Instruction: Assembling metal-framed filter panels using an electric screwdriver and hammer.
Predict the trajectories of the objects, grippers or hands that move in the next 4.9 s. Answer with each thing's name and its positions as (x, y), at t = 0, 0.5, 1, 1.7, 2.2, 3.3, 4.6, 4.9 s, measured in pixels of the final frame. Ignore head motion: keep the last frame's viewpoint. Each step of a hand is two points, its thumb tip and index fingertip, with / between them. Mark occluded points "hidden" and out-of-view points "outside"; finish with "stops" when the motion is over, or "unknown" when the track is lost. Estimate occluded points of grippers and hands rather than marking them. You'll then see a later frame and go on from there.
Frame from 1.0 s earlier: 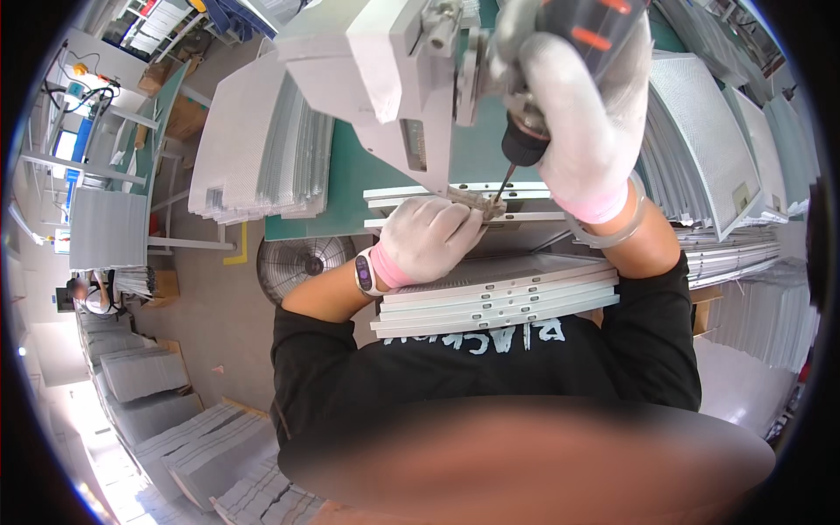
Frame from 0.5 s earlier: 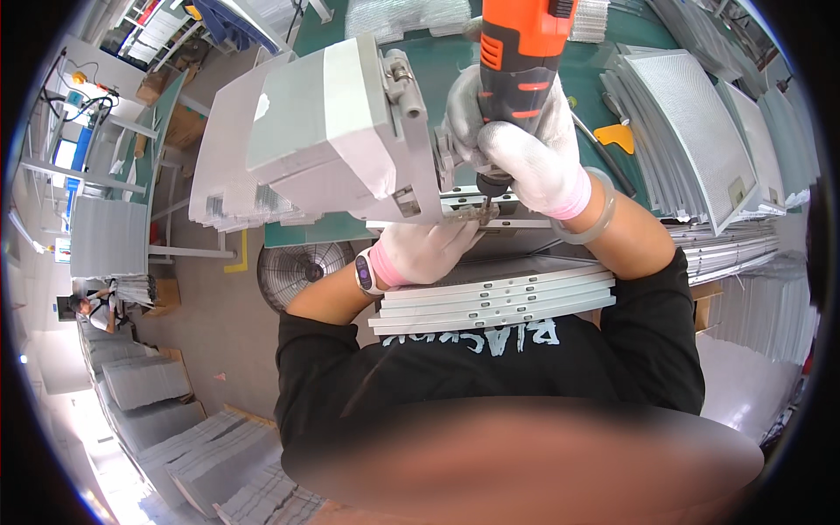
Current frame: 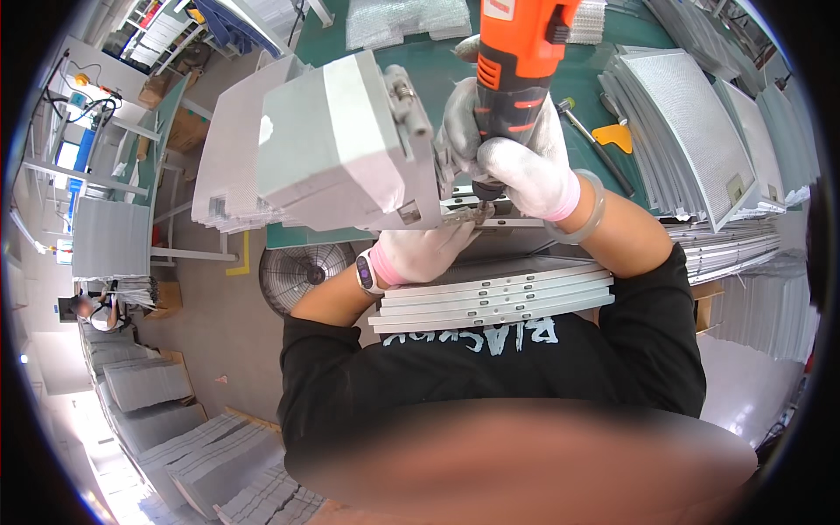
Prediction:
orange electric screwdriver with gray screw feeder: (496, 121) (574, 49) (550, 50) (518, 84) (501, 95) (546, 33) (516, 70) (516, 71)
metal-framed filter panel: (466, 205) (466, 205) (496, 238) (502, 230) (502, 230) (491, 249) hidden hidden
metal-framed filter panel: (463, 190) (463, 190) (463, 190) (463, 190) (463, 190) (463, 190) (489, 212) (489, 213)
left hand: (469, 227)/(472, 210) (446, 247)/(463, 229) (446, 238)/(474, 217) (477, 222)/(458, 221) (487, 222)/(470, 214) (461, 208)/(477, 177) (491, 197)/(475, 183) (491, 196)/(486, 174)
right hand: (474, 150)/(459, 45) outside outside (592, 78)/(623, 2) (486, 109)/(484, 27) outside (514, 78)/(511, 34) (509, 90)/(506, 34)

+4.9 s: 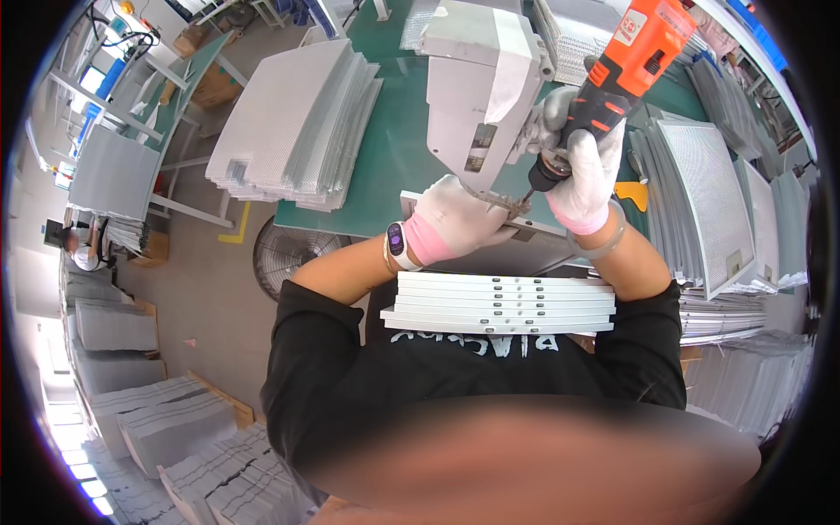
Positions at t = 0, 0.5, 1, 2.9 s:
orange electric screwdriver with gray screw feeder: (577, 118) (576, 103) (721, 62) hidden
stack of metal-framed filter panels: (500, 303) (500, 303) (500, 303) (557, 178)
left hand: (515, 225)/(515, 203) (506, 228)/(503, 204) (454, 240)/(485, 176) (505, 157)/(580, 135)
right hand: (567, 134)/(577, 82) (575, 108)/(574, 70) (738, 75)/(744, 41) (603, 224)/(623, 201)

